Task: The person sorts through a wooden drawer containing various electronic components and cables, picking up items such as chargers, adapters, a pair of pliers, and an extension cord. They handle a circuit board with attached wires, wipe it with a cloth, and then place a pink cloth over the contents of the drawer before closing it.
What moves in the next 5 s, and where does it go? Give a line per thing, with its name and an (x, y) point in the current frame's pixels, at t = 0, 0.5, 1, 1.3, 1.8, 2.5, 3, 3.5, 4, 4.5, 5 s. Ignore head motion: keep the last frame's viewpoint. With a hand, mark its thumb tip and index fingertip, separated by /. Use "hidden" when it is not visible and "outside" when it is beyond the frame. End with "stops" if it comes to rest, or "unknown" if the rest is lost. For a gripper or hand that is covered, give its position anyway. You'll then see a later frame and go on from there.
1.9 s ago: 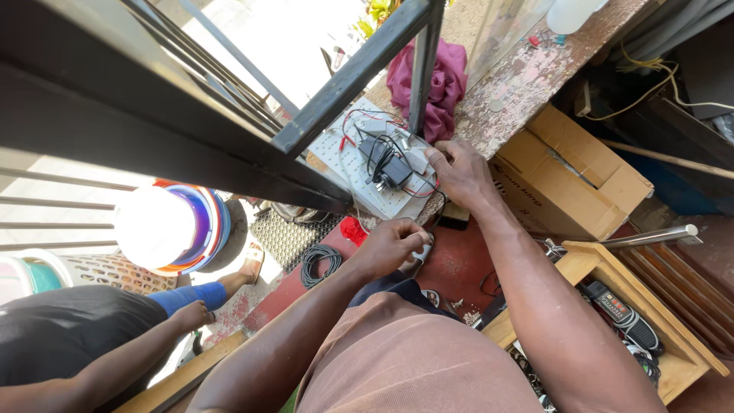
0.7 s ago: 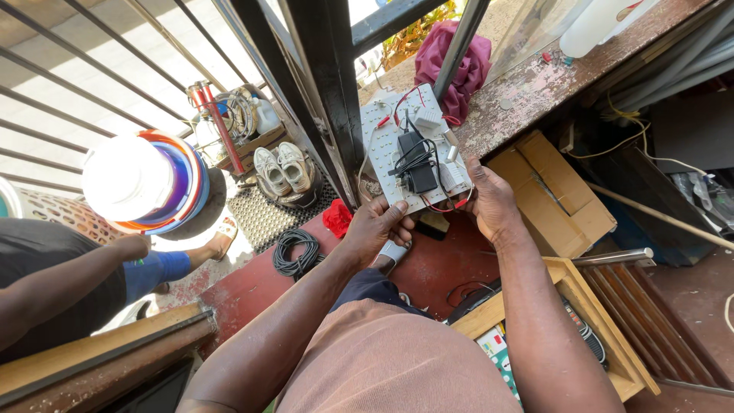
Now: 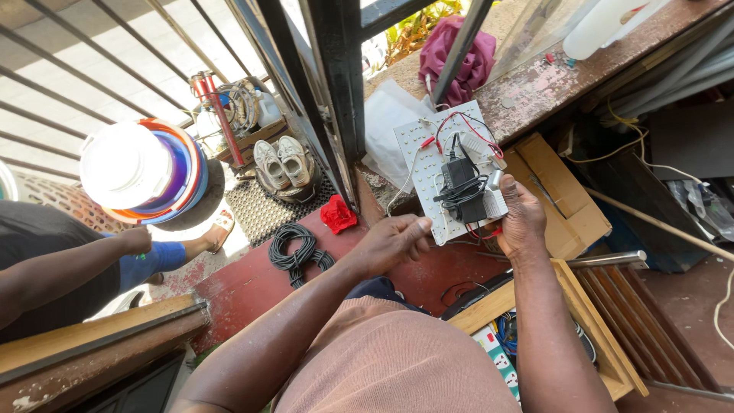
white circuit board with adapters and wires: (451, 172) (463, 168) (464, 176) (469, 185) (469, 193) (464, 196) (474, 200) (472, 204) (494, 206) (509, 213) (517, 208)
pink cloth bag: (456, 57) (456, 57) (456, 57) (456, 57) (456, 57) (456, 57) (456, 57) (456, 57) (444, 50) (511, 4) (442, 176)
left hand: (429, 222)/(429, 241) (405, 167)/(422, 175) (425, 165)/(439, 184) (435, 167)/(447, 171) (437, 169)/(448, 173) (436, 169)/(445, 176) (444, 175)/(454, 183) (441, 177)/(454, 185) (454, 83)/(451, 55) (468, 81)/(461, 72) (418, 147)/(421, 141)
right hand: (507, 179)/(490, 186) (522, 183)/(500, 183) (519, 203)/(500, 200) (512, 219)/(497, 213) (525, 227)/(494, 221) (504, 228)/(488, 225) (492, 206)/(498, 210) (503, 210)/(498, 203) (532, 218)/(522, 208) (547, 228)/(540, 218) (551, 224)/(541, 214)

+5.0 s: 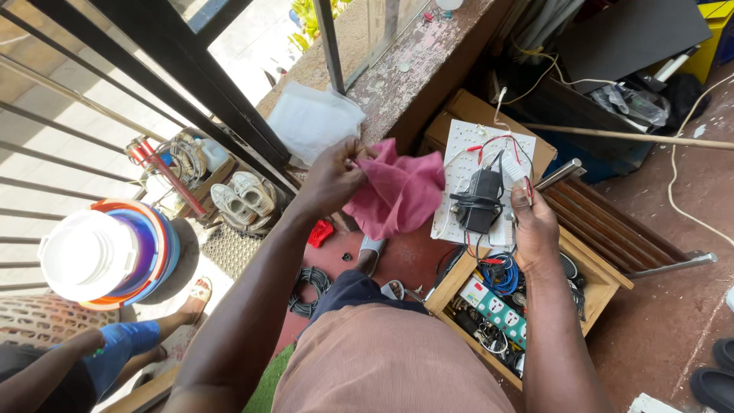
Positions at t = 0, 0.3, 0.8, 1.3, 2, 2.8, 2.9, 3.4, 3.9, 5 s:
white circuit board with adapters and wires: (484, 186) (486, 181) (488, 189) (484, 188) (493, 188) (435, 237) (437, 230) (452, 207) (453, 203) (453, 189)
pink cloth bag: (396, 189) (399, 190) (374, 247) (399, 272) (440, 249) (479, 154) (482, 152) (464, 131) (467, 145) (422, 204)
left hand: (365, 168)/(364, 163) (370, 166)/(357, 164) (375, 195)/(382, 191) (392, 229)/(408, 219) (424, 210)/(416, 208) (422, 139)/(431, 157) (427, 137)/(434, 154) (406, 134)/(425, 127) (435, 125)/(436, 126) (398, 147)/(414, 145)
right hand: (519, 192)/(510, 183) (521, 192)/(514, 182) (526, 201)/(515, 188) (520, 201)/(513, 190) (533, 193)/(524, 180) (477, 214)/(456, 209) (479, 207)/(458, 202) (492, 190)/(472, 183) (489, 190)/(467, 185) (488, 182)/(476, 174)

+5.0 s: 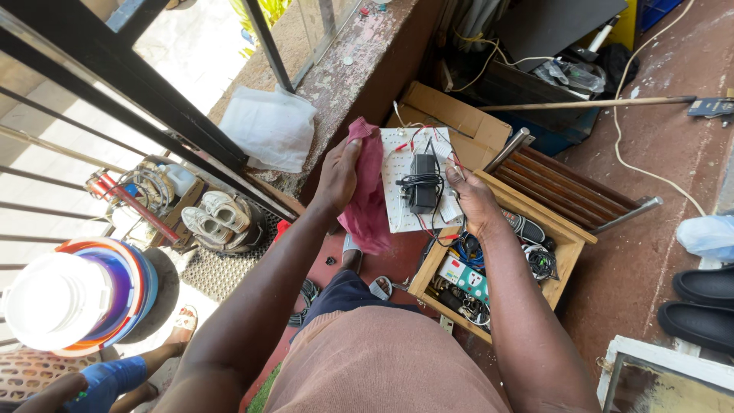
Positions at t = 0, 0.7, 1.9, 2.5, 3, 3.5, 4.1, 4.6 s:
white circuit board with adapters and wires: (420, 180) (400, 216) (409, 230) (421, 204) (413, 220) (443, 228) (429, 229) (433, 225)
pink cloth bag: (366, 189) (336, 158) (379, 149) (408, 135) (402, 128) (404, 121) (418, 155) (422, 144)
left hand: (356, 141)/(373, 139) (421, 135)/(426, 142) (465, 186)/(482, 174) (363, 144)/(357, 140) (372, 118)/(362, 112) (364, 89)/(360, 92) (396, 151)/(398, 142) (414, 179)/(427, 166)
right hand: (451, 168)/(442, 163) (423, 189)/(413, 181) (439, 195)/(438, 183) (452, 189)/(446, 179) (444, 201)/(430, 193) (475, 204)/(468, 197) (460, 203)/(452, 197) (456, 192)/(447, 182)

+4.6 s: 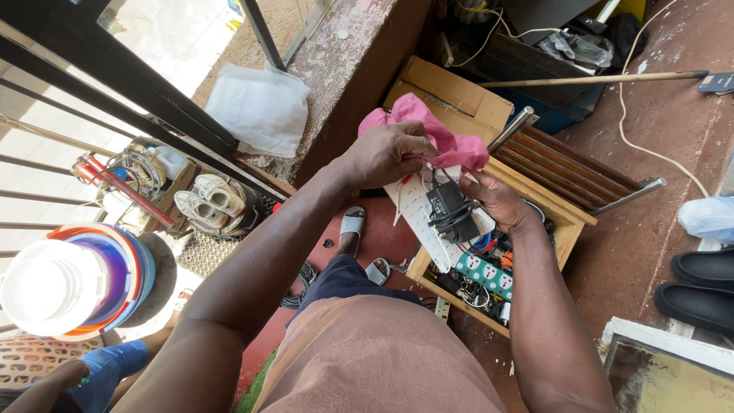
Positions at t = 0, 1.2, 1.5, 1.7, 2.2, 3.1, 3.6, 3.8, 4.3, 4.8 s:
white circuit board with adapters and wires: (440, 215) (426, 164) (432, 163) (433, 166) (426, 162) (422, 201) (427, 189) stops
pink cloth bag: (430, 133) (411, 127) (417, 130) (419, 131) (416, 133) (390, 170) (403, 161) (405, 145) (411, 145) (415, 147)
left hand: (422, 171)/(435, 156) (364, 201)/(367, 172) (381, 205)/(380, 195) (390, 212)/(388, 204) (390, 238)/(404, 220) (391, 122)/(368, 128) (371, 161)/(360, 142) (409, 178)/(394, 172) (403, 196)/(395, 188) (390, 176)/(389, 174)
right hand: (465, 180)/(454, 169) (461, 151)/(456, 147) (457, 153)/(458, 153) (459, 153)/(459, 154) (451, 155)/(455, 149) (437, 181)/(431, 172) (451, 178)/(451, 173) stops

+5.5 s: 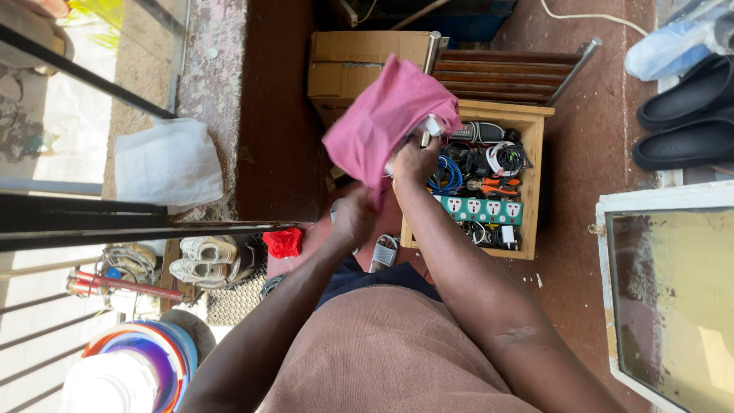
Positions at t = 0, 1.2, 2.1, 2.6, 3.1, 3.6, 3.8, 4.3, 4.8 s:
white circuit board with adapters and wires: (420, 138) (430, 207) hidden hidden hidden hidden hidden hidden hidden
pink cloth bag: (385, 124) (434, 208) (464, 215) (451, 244) (470, 248) (492, 181) (495, 174) (486, 186) (487, 165)
left hand: (370, 206)/(380, 200) (407, 185)/(419, 184) (432, 193)/(430, 189) (469, 218)/(463, 212) (475, 236)/(461, 228) (468, 150)/(456, 143) (466, 155)/(460, 140) (460, 169)/(456, 143) (380, 163)/(386, 155)
right hand: (416, 132)/(428, 124) (457, 227)/(472, 230) (514, 228)/(509, 222) (478, 235)/(475, 228) (522, 230)/(500, 228) (539, 157)/(536, 154) (539, 145)/(543, 140) (527, 170)/(542, 152) (408, 145)/(420, 124)

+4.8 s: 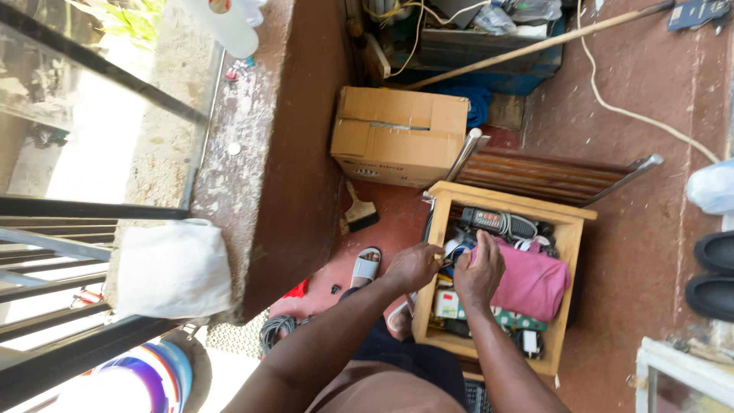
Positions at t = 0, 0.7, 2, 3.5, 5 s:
pink cloth bag: (528, 280) (528, 280) (528, 280) (524, 258) (527, 304)
chair with slatted wooden back: (539, 179) (539, 179) (539, 179) (569, 161) (570, 192)
wooden drawer of cables and tools: (500, 282) (500, 282) (500, 282) (514, 258) (541, 300)
left hand: (439, 262)/(442, 252) (428, 237)/(431, 229) (524, 212)/(525, 201) (545, 156)/(552, 129) (546, 208)/(553, 182)
right hand: (467, 248)/(478, 230) (483, 243)/(489, 230) (514, 333)/(527, 331) (573, 257)/(601, 254) (581, 193)/(574, 184)

